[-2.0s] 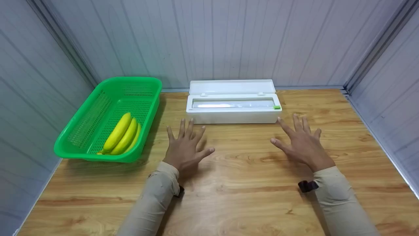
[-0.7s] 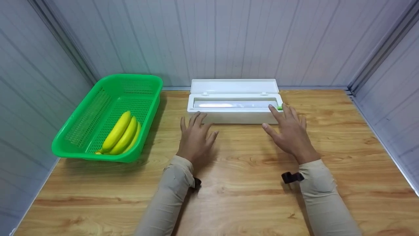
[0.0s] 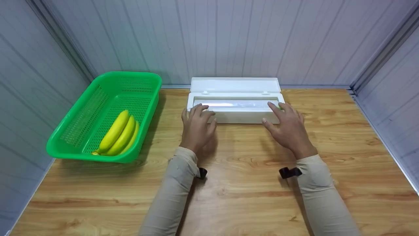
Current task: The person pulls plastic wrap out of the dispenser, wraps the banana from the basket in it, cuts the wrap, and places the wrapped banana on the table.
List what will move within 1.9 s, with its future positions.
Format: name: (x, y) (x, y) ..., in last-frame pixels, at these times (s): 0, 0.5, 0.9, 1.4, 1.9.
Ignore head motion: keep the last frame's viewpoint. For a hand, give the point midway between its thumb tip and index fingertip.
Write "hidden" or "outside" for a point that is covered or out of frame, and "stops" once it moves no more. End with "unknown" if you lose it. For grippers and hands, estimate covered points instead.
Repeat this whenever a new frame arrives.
left hand: (212, 115) (208, 109) (205, 104) (203, 99) (202, 99)

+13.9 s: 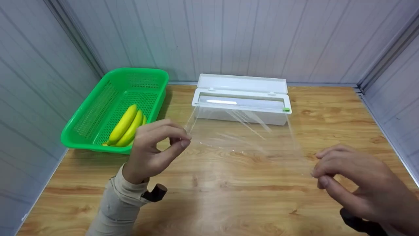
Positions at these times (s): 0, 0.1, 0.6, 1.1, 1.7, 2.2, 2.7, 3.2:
clear plastic wrap sheet: (244, 134) (244, 136) (240, 146) (238, 153) (236, 155) stops
left hand: (186, 139) (187, 145) (188, 174) (197, 185) (202, 192) (201, 180) (199, 135) (204, 112)
right hand: (316, 174) (314, 183) (294, 204) (279, 209) (274, 206) (272, 184) (282, 130) (278, 117)

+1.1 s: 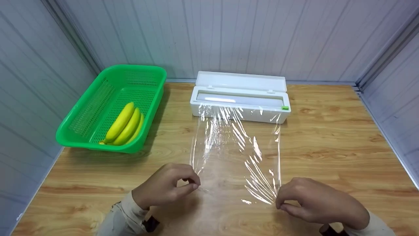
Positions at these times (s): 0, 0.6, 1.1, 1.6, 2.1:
left hand: (196, 185) (201, 191) (200, 179) (197, 134) (202, 110)
right hand: (278, 208) (273, 205) (270, 183) (281, 128) (277, 115)

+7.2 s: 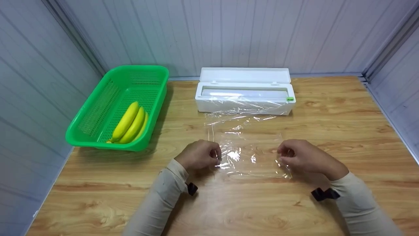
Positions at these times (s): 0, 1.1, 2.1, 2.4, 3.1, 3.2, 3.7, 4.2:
clear plastic wrap sheet: (247, 139) (247, 151) stops
left hand: (217, 160) (210, 187) (207, 192) (208, 174) (216, 144) (214, 144) (212, 145) unknown
right hand: (277, 157) (281, 193) (284, 205) (279, 193) (269, 146) (269, 147) (272, 149) (274, 149)

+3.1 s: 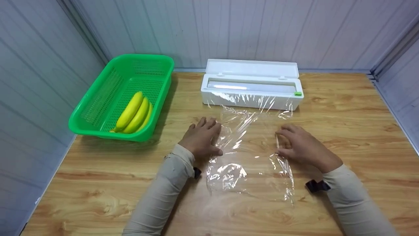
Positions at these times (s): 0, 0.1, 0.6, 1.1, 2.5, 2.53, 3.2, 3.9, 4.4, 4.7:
right hand: (274, 141) (274, 142) (277, 144) (279, 145) (283, 107) (283, 106) (281, 105) (283, 106) stops

